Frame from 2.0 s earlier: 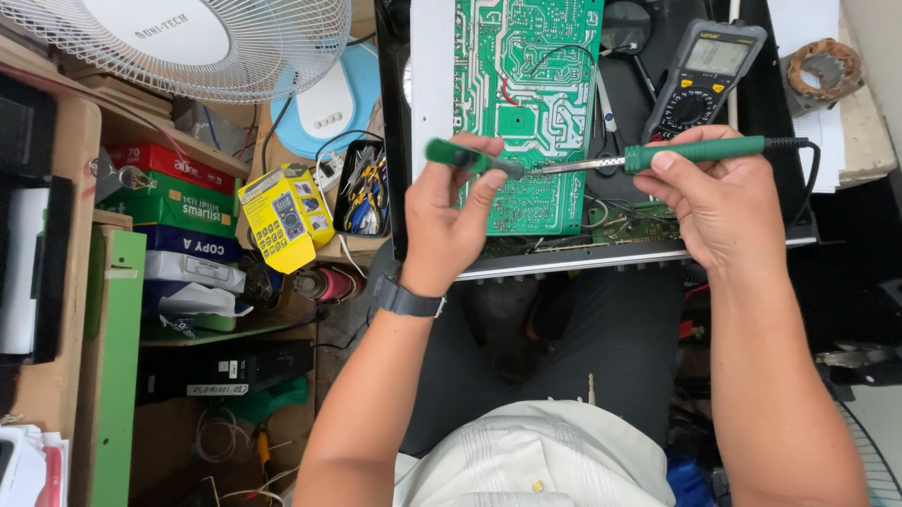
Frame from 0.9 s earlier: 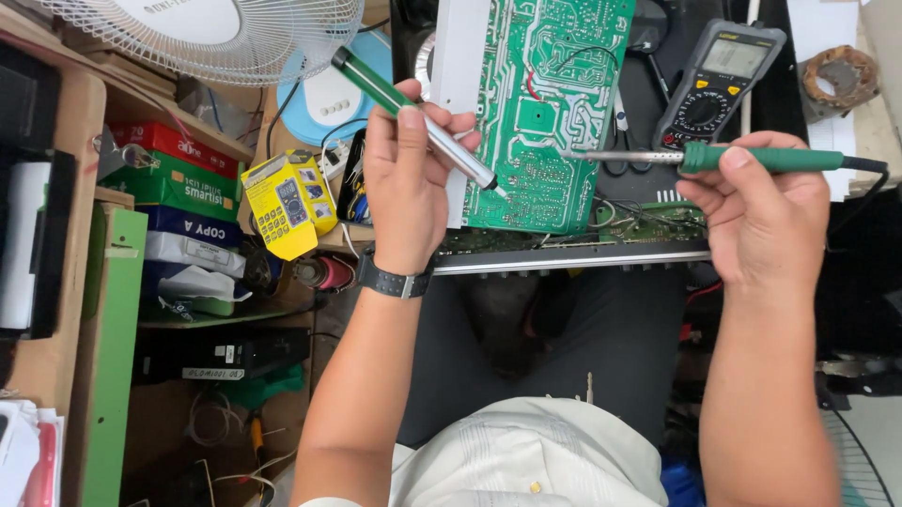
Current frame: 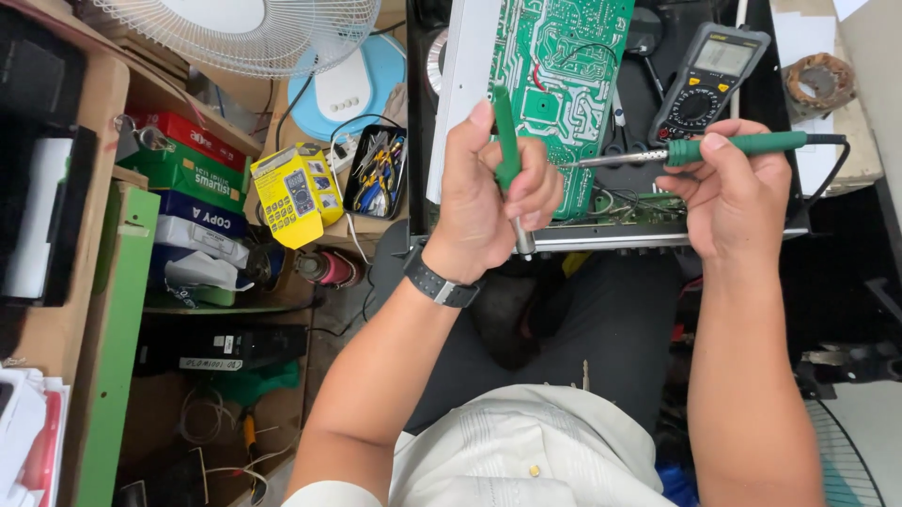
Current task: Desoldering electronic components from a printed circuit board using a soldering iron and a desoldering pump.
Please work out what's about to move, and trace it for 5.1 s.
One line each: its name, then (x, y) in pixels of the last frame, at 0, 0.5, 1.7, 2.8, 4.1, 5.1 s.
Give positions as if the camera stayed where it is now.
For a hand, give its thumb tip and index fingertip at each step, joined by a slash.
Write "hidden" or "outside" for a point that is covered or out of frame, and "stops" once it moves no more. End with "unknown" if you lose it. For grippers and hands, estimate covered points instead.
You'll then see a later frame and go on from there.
green-handled soldering iron: (691, 151) (692, 148) (680, 142) outside outside (887, 78)
green and silver desoldering pump: (512, 176) (484, 212) (469, 162) (586, 162) (667, 189) (694, 102)
left hand: (488, 106)/(512, 198) (489, 147)/(510, 188) (456, 132)/(473, 150) (563, 169)/(580, 147) (571, 187)/(594, 190) (648, 136)/(652, 93)
right hand: (709, 140)/(715, 132) (711, 136)/(713, 131) (695, 131)/(701, 123) outside outside (630, 168)/(631, 142)

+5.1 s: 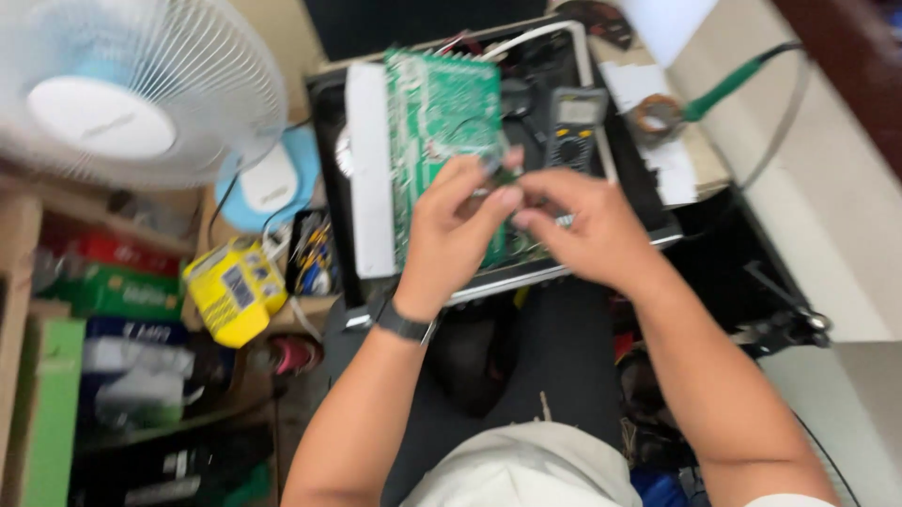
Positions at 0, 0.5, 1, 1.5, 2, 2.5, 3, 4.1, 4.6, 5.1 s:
green circuit board with heatsink: (434, 155) (437, 164) (438, 161) (405, 118) (409, 142) (404, 143) (403, 158) (513, 142) (506, 142) (503, 150)
left hand: (518, 191)/(512, 157) (399, 189)/(341, 150) (397, 181)/(344, 147) (354, 146)/(328, 112) (365, 187)/(369, 193) (373, 190)/(453, 201) (405, 195)/(429, 205) (456, 197)/(435, 180) (449, 203)/(426, 182) (442, 203)/(400, 174)
right hand: (518, 217)/(513, 195) (514, 179)/(536, 196) (499, 173)/(493, 182) (484, 125)/(472, 129) (497, 91)/(477, 74) (432, 198)/(435, 164) (417, 194)/(403, 185) (529, 201)/(533, 200) (517, 204)/(518, 198) (508, 210)/(508, 200)

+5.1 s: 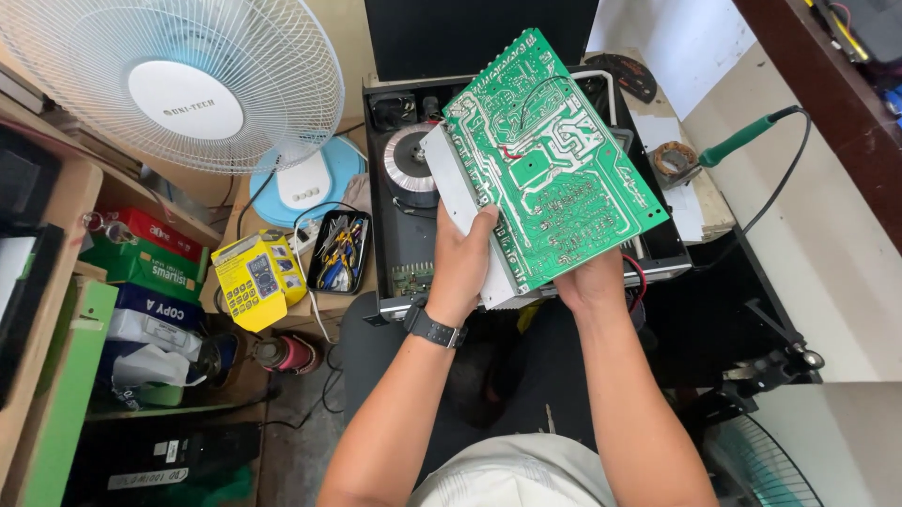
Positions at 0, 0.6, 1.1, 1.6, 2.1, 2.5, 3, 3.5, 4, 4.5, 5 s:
green circuit board with heatsink: (543, 168) (545, 166) (545, 166) (544, 165) (540, 162) (491, 144) (485, 145) (501, 187) (456, 170) (453, 163) (459, 160)
left hand: (496, 201)/(453, 177) (498, 200)/(453, 173) (500, 200)/(451, 172) (500, 199)/(452, 172) (497, 191)/(472, 171) (445, 159)/(447, 181) (441, 160)/(468, 178) (459, 176)/(477, 196) (331, 103)/(427, 150) (367, 148)/(374, 153) (411, 155)/(371, 134)
right hand: (544, 220)/(545, 211) (544, 221)/(544, 207) (542, 220)/(539, 202) (543, 218)/(538, 196) (545, 218)/(540, 193) (627, 298)/(606, 289) (606, 156)/(604, 138) (555, 166)/(522, 161) (527, 139)/(504, 137) (503, 118)/(488, 113) (503, 116)/(491, 110)

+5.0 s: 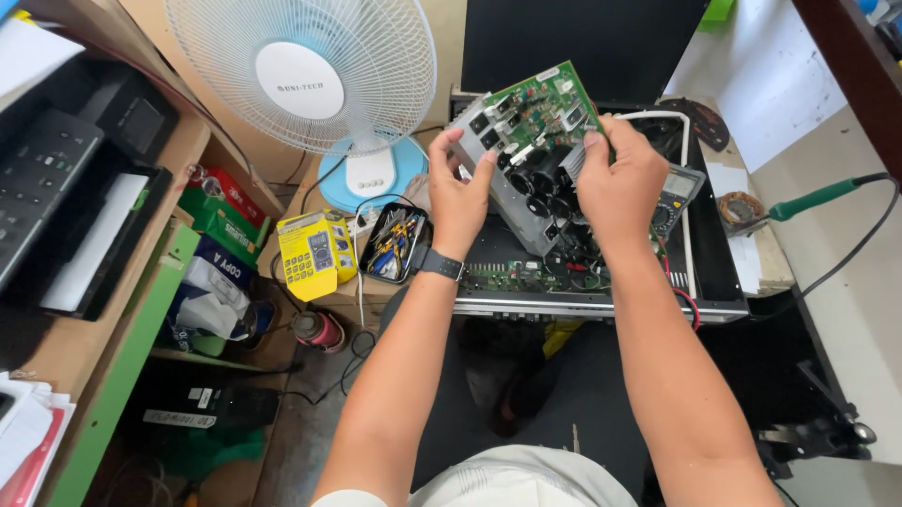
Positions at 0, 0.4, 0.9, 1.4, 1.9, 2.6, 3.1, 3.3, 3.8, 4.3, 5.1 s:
green circuit board with heatsink: (543, 166) (574, 150) (589, 157) (596, 158) (615, 157) (606, 153) (590, 157) (580, 161) stops
left hand: (495, 156)/(462, 132) (508, 136)/(495, 103) (518, 133)/(482, 76) (531, 132)/(524, 103) (563, 162)/(527, 90) (552, 154)/(519, 92) (530, 142)/(497, 96) (518, 140)/(491, 99) (530, 131)/(495, 87) (520, 132)/(488, 82) (515, 134)/(464, 85)
right hand: (596, 131)/(586, 124) (649, 117)/(633, 124) (660, 131)/(655, 146) (661, 129)/(655, 121) (677, 144)/(683, 146) (668, 138)/(677, 147) (665, 134)/(661, 125) (653, 137)/(651, 125) (654, 135)/(654, 123) (653, 130)/(655, 115) (648, 130)/(649, 116)

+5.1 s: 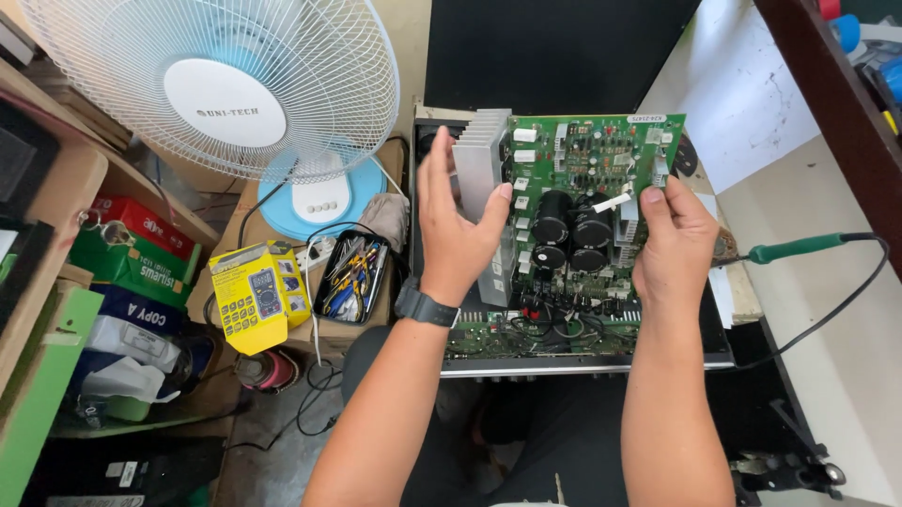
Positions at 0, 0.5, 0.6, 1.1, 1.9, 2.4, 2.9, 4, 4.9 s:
green circuit board with heatsink: (572, 215) (571, 215) (571, 214) (575, 215) (581, 201) (566, 199) (562, 204) (575, 210) (529, 222)
left hand: (503, 190)/(441, 131) (544, 203)/(534, 175) (540, 200)/(537, 183) (503, 194)/(447, 147) (538, 207)/(487, 162) (535, 201)/(489, 180) (541, 207)/(492, 184) (530, 207)/(507, 174) (465, 211)/(449, 206)
right hand: (648, 183)/(649, 167) (645, 184)/(643, 169) (647, 185)/(648, 169) (657, 184)/(659, 172) (641, 161)/(653, 186) (669, 163)/(666, 147) (626, 183)/(593, 164) (687, 195)/(669, 172) (617, 203)/(602, 196)

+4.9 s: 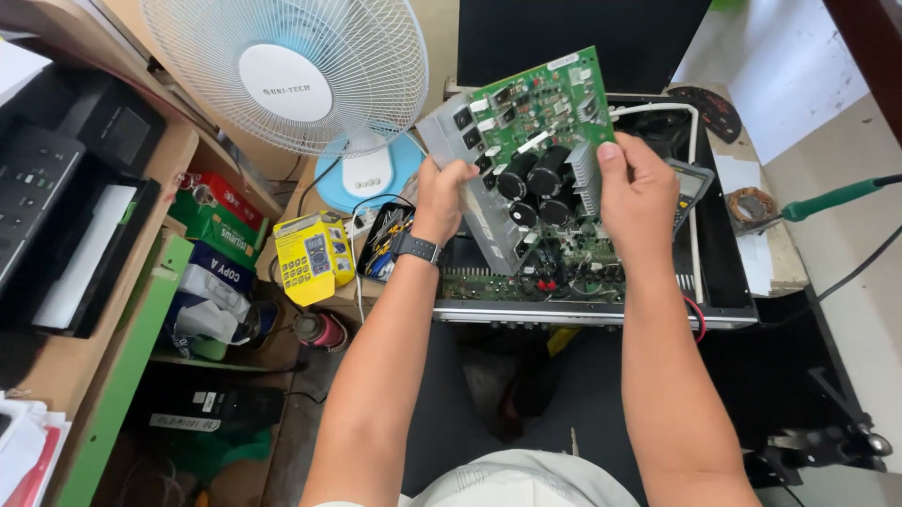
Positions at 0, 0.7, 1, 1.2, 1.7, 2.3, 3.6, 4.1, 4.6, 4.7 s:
green-handled soldering iron: (799, 210) (799, 210) (799, 210) (799, 210) (799, 210) (802, 213) (597, 188) (558, 219) (546, 229) (544, 231)
green circuit board with heatsink: (533, 169) (510, 175) (486, 183) (486, 181) (508, 179) (496, 202) (510, 208) (488, 217) (459, 232) (457, 235)
left hand: (477, 163)/(464, 160) (476, 157)/(464, 143) (468, 157)/(463, 140) (476, 156)/(468, 143) (485, 156)/(477, 143) (463, 156)/(461, 147) (454, 167)/(459, 143) (464, 175)/(447, 162) (432, 194)/(395, 149) (429, 194)/(393, 151)
right hand: (610, 143)/(597, 139) (559, 144)/(552, 135) (519, 152)/(515, 141) (516, 161)/(515, 147) (543, 176)/(535, 151) (806, 222)/(805, 219) (625, 187)/(632, 176) (595, 220)/(586, 199) (584, 230)/(572, 216) (582, 231)/(571, 219)

